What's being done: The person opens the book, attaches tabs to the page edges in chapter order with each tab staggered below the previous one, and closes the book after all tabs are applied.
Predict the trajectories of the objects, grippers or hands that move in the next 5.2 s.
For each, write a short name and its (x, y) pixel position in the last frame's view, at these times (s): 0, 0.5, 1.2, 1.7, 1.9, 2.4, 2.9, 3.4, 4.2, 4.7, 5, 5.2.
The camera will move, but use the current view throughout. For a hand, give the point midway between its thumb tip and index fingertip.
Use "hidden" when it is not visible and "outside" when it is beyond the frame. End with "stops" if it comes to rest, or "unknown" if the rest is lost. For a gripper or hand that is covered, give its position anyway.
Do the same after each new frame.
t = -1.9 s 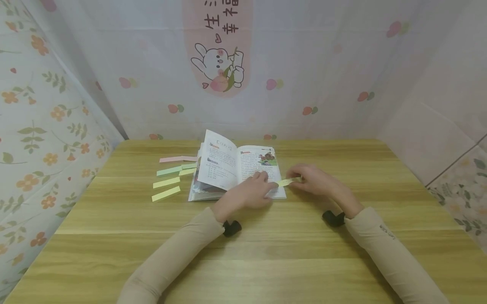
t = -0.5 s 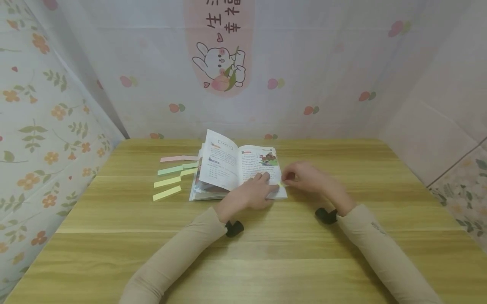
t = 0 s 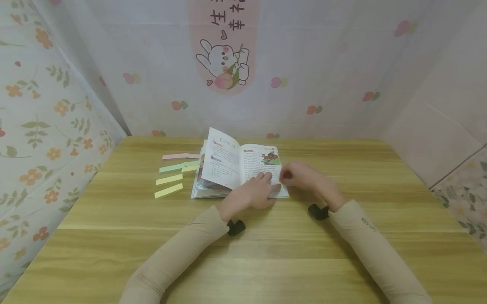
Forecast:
left hand: (281, 194) (281, 194) (279, 195) (274, 188) (269, 186) (257, 183) (246, 181) (238, 180) (220, 183) (210, 183) (205, 184) (202, 186)
right hand: (285, 182) (287, 184) (287, 185) (286, 185) (285, 184) (282, 183) (274, 178) (267, 176) (252, 180) (238, 186) (234, 189) (232, 190)

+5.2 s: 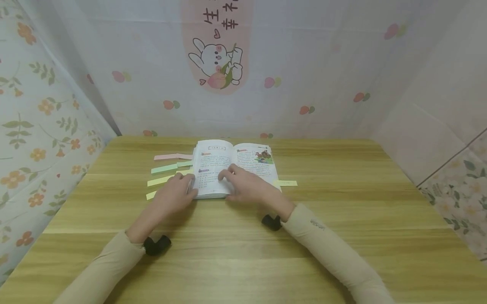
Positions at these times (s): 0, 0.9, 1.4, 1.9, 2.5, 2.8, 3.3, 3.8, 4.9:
left hand: (196, 187) (190, 191) (193, 178) (192, 170) (195, 163) (199, 161) (206, 159) (216, 156) (232, 163)
right hand: (225, 190) (225, 190) (225, 189) (222, 189) (216, 188) (212, 186) (212, 180) (216, 174) (235, 161)

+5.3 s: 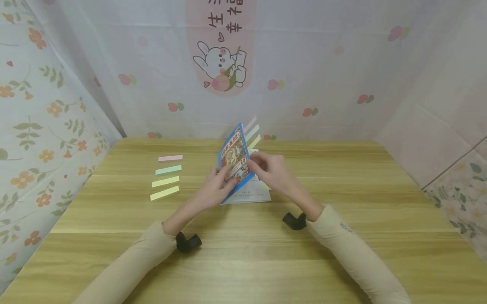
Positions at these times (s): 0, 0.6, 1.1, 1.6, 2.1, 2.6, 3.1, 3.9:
left hand: (238, 173) (239, 179) (241, 183) (241, 185) (240, 188) (240, 192) (245, 188) unknown
right hand: (249, 161) (261, 167) (266, 176) (268, 185) (267, 190) (264, 194) (268, 191) (269, 189)

